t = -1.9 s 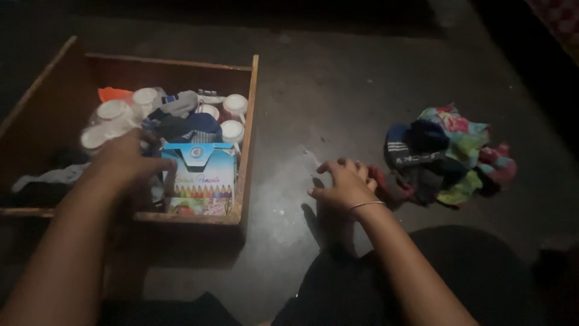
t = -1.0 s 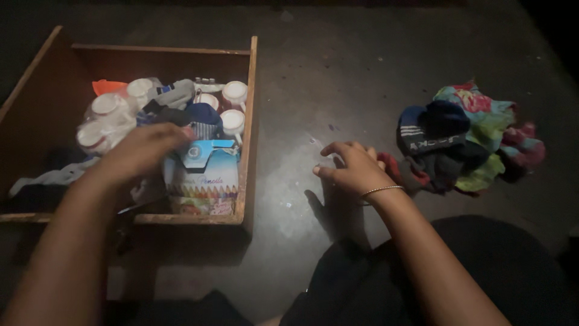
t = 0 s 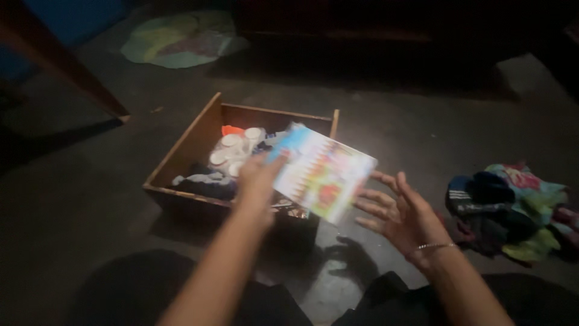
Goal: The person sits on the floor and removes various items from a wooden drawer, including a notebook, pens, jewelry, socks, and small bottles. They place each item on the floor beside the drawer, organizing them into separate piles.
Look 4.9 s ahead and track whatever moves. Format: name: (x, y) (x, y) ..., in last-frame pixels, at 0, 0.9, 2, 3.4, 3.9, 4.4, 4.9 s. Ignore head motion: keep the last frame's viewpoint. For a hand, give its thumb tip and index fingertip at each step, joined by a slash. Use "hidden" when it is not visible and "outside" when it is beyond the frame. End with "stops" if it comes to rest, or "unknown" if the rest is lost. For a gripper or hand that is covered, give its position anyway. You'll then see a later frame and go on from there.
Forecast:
colored pencil box: (320, 174) (376, 187) (365, 234) (384, 194) (395, 169) stops
silver and black striped pencil: hidden (269, 196) (269, 196) (269, 196) (269, 196) (269, 196) (306, 179)
left hand: (286, 155)/(285, 152) (342, 171)/(340, 156) (363, 213)/(359, 185) (327, 172)/(315, 175) (272, 190)/(266, 185) (271, 214)/(268, 203) (270, 211)/(266, 207)
right hand: (396, 176)/(374, 183) (402, 178)/(409, 153) (377, 204)/(377, 181) (406, 203)/(417, 201) (341, 242)/(361, 209) (359, 203)/(378, 175) (351, 199)/(365, 173)

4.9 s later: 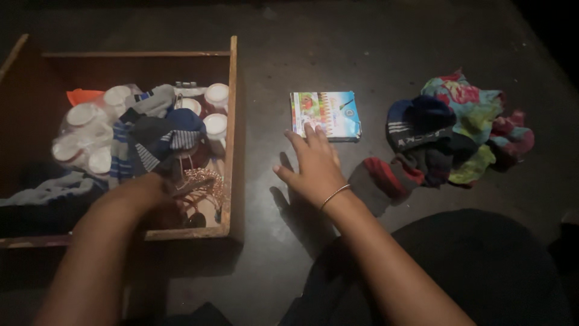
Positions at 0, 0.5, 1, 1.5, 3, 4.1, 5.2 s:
silver and black striped pencil: (188, 191) (155, 158) (138, 162) (171, 186) (294, 165) (296, 159) (296, 159)
left hand: (177, 213)/(172, 206) (171, 165)/(152, 185) (178, 109)/(186, 121) (113, 109)/(154, 137) (193, 182)/(197, 179) (206, 195)/(205, 184) (202, 221)/(214, 217)
right hand: (277, 171)/(289, 133) (292, 135)/(295, 124) (268, 145)/(239, 155) (256, 176)/(239, 194) (297, 148)/(305, 142) (301, 176)/(308, 157) (288, 171)/(303, 144)

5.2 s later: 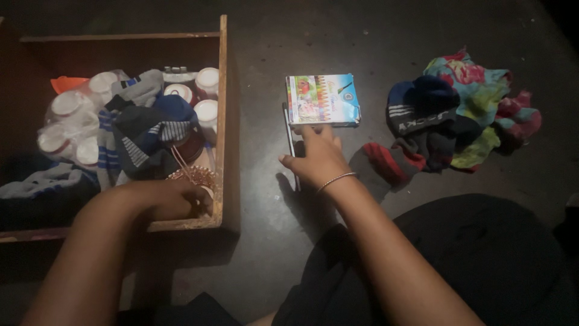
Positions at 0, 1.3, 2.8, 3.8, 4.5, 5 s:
blue pencil sharpener: hidden hidden hidden (274, 174) (335, 159) (315, 160)
left hand: (192, 215)/(206, 210) (190, 217)/(218, 210) (194, 218)/(213, 208) (262, 193)/(240, 154) (174, 223)/(165, 216) (178, 216)/(173, 200)
right hand: (283, 161)/(299, 132) (278, 151)/(288, 130) (277, 155)/(286, 137) (282, 170)/(276, 161) (340, 158)/(339, 149) (316, 153)/(326, 146)

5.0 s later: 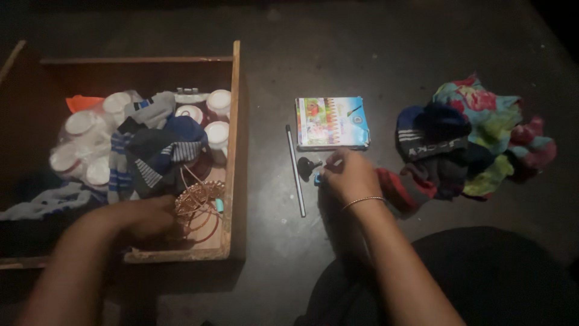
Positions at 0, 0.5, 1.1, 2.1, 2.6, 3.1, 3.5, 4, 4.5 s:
bunch of metal bangles: (199, 206) (198, 211) (200, 209) (208, 209) (213, 212) (210, 217) (208, 221) (206, 226) (206, 226)
left hand: (183, 235)/(178, 217) (178, 227)/(175, 217) (182, 227)/(178, 216) (207, 195)/(195, 194) (202, 194)/(173, 198) (227, 180)/(219, 165) (221, 191)/(213, 159) (215, 203)/(201, 199) (227, 208)/(215, 194)
right hand: (322, 172)/(332, 165) (320, 165)/(330, 160) (319, 159)/(324, 157) (316, 159)/(321, 155) (315, 158)/(320, 155) (313, 159)/(316, 157) (312, 158)/(316, 155) (311, 159)/(311, 155) (306, 161)/(308, 156)

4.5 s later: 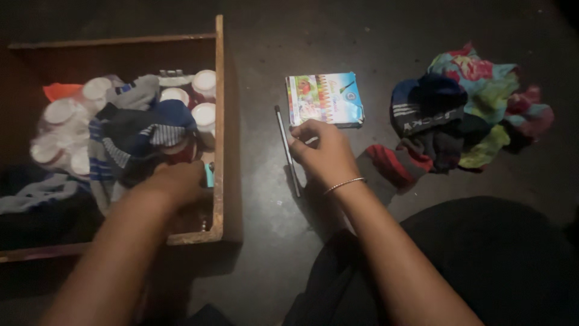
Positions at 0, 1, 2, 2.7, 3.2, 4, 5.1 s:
marker with teal cap: (209, 176) (211, 171) (184, 156) (146, 200) (188, 229) (312, 136) (312, 134)
left hand: (214, 194)/(202, 180) (203, 194)/(202, 148) (210, 160)/(191, 153) (152, 147)/(192, 172) (191, 162)/(206, 183) (166, 168)/(136, 168) (226, 184)/(222, 177)
right hand: (293, 142)/(295, 137) (291, 142)/(294, 138) (297, 136)/(300, 128) (234, 198)/(228, 184) (189, 228)/(190, 192) (307, 145)/(308, 132) (298, 136)/(310, 121)

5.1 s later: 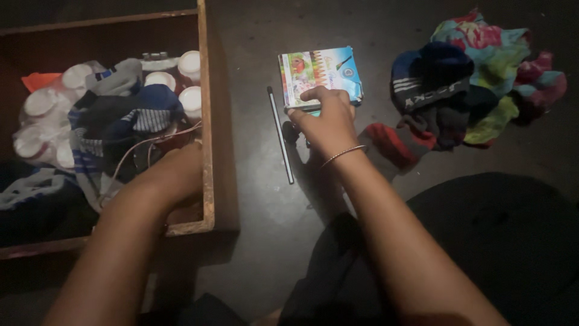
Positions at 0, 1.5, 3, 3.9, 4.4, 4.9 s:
thin orange and clear pen: hidden (146, 96) (313, 102) (309, 106) (305, 105) (303, 106)
left hand: (219, 167)/(216, 161) (122, 95)/(103, 85) (212, 182)/(218, 151) (208, 180)/(211, 161) (217, 182)/(215, 139) (214, 177)/(213, 157)
right hand: (292, 114)/(304, 98) (272, 89)/(269, 83) (308, 119)/(317, 98) (302, 118)/(311, 104) (301, 118)/(308, 105) (300, 116)/(306, 105)

